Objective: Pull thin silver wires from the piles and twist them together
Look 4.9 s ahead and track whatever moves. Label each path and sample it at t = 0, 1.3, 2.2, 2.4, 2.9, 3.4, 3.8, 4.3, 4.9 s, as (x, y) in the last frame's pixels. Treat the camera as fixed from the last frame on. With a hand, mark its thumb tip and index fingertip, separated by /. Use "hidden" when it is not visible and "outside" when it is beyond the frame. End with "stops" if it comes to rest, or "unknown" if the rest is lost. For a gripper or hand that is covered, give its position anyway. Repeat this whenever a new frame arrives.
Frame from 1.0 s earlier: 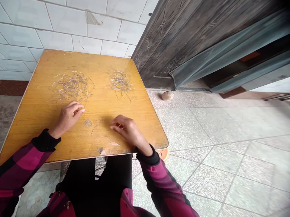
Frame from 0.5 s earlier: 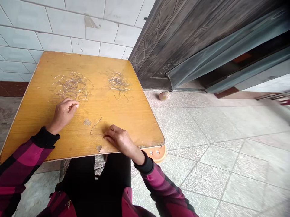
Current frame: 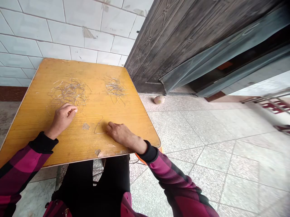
long bent silver wire: (97, 127) hidden hidden (92, 101) (78, 103) (92, 99) (98, 119) (100, 121) (113, 108)
short thin silver wire: hidden hidden (56, 101) (61, 102) (68, 105) (68, 105) (83, 121) (87, 124) (84, 114)
right hand: (108, 131)/(109, 132) (97, 121)/(96, 122) (97, 115)/(96, 115) (91, 102)/(89, 101) (77, 101)/(78, 104) (86, 91)/(89, 97) (99, 114)/(97, 116) (99, 119)/(100, 122) (111, 107)/(115, 109)

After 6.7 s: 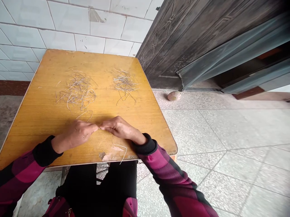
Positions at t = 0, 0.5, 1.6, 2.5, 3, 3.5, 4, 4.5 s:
long bent silver wire: (113, 140) (113, 139) (107, 122) (113, 122) (114, 125) (107, 131) (102, 131) (100, 131)
left hand: (93, 127)/(93, 133) (96, 128)/(95, 131) (95, 124)/(96, 127) (108, 120)/(108, 124) (107, 119)/(108, 123) stops
right hand: (103, 128)/(101, 131) (102, 127)/(102, 131) (107, 123)/(106, 125) (117, 128)/(113, 122) (118, 132)/(116, 129) (110, 145)/(107, 135) (104, 147)/(100, 135) (100, 143)/(97, 135)

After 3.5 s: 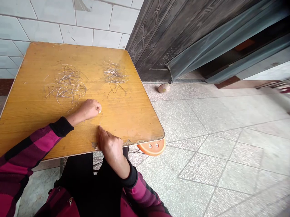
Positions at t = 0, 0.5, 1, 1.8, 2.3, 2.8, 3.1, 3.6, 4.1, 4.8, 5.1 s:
long bent silver wire: (100, 123) (95, 124) (92, 123) stops
left hand: (97, 110)/(99, 113) (97, 111)/(100, 114) (97, 112)/(100, 114) (99, 113)/(100, 114) (91, 111)/(91, 113) (90, 122)/(90, 125) (90, 125)/(92, 127) (90, 123)/(94, 122) (90, 122)/(94, 126) (90, 122)/(94, 124) (90, 122)/(94, 120)
right hand: (103, 135)/(100, 127) (97, 138)/(93, 127) (93, 134)/(90, 127) (91, 134)/(90, 135) (92, 130)/(93, 134) (91, 131)/(89, 131) (90, 131)/(88, 130) (93, 133)/(90, 129) (94, 130)/(90, 129) (94, 130)/(94, 131) (95, 129)/(93, 130)

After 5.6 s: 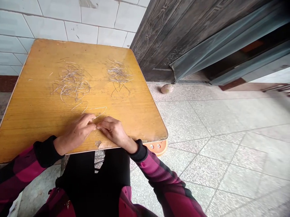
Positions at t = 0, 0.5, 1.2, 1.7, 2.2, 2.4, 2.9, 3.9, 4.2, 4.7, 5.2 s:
left hand: (92, 126)/(95, 129) (95, 126)/(94, 132) (98, 128)/(96, 132) (99, 127)/(100, 127) (96, 118)/(96, 122) (97, 118)/(96, 124) (97, 116)/(98, 118) (95, 120)/(96, 122) (95, 118)/(96, 121) (94, 118)/(97, 118) (101, 107)/(101, 109)
right hand: (99, 126)/(97, 128) (106, 127)/(103, 130) (116, 117)/(113, 111) (103, 110)/(103, 113) (104, 110)/(103, 113) (104, 108)/(104, 113) (106, 108)/(106, 112) (105, 109)/(105, 111) (108, 103)/(107, 103) (111, 104)/(110, 106) (108, 108)/(107, 109)

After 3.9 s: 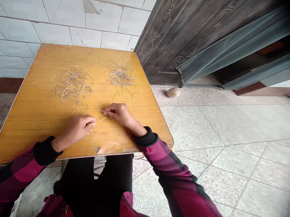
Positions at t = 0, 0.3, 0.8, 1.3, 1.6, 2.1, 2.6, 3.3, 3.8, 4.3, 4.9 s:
long bent silver wire: (99, 121) (99, 119) (99, 120) (98, 121) (99, 121) (105, 123) (113, 124) (103, 123) (100, 125) (96, 124) (99, 124)
left hand: (94, 123)/(95, 125) (95, 122)/(95, 124) (93, 121)/(97, 122) (101, 110)/(101, 113) (102, 108)/(102, 112) (103, 107)/(103, 111) (105, 107)/(105, 111) (103, 103)/(103, 108) (104, 105)/(100, 111) (102, 107)/(102, 111) (100, 107)/(99, 111)
right hand: (105, 112)/(106, 114) (108, 106)/(108, 106) (112, 108)/(110, 109) (108, 111)/(107, 113) (110, 108)/(109, 109) (108, 105)/(107, 108) (108, 109)/(109, 110) (108, 108)/(107, 108) (106, 110)/(108, 111) (104, 112)/(107, 114) (107, 114)/(110, 115)

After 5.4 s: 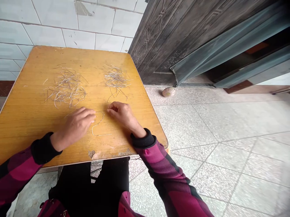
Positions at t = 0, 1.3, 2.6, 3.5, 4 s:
long bent silver wire: (93, 127) (102, 120) (93, 126) (94, 128) (95, 129)
left hand: (92, 119)/(97, 117) (92, 129)/(104, 125) (90, 113)/(93, 111) (90, 122)/(90, 128) (94, 124)/(93, 130)
right hand: (108, 111)/(108, 111) (103, 115)/(103, 114) (101, 112)/(103, 113) (103, 108)/(102, 111) (103, 113)/(101, 112)

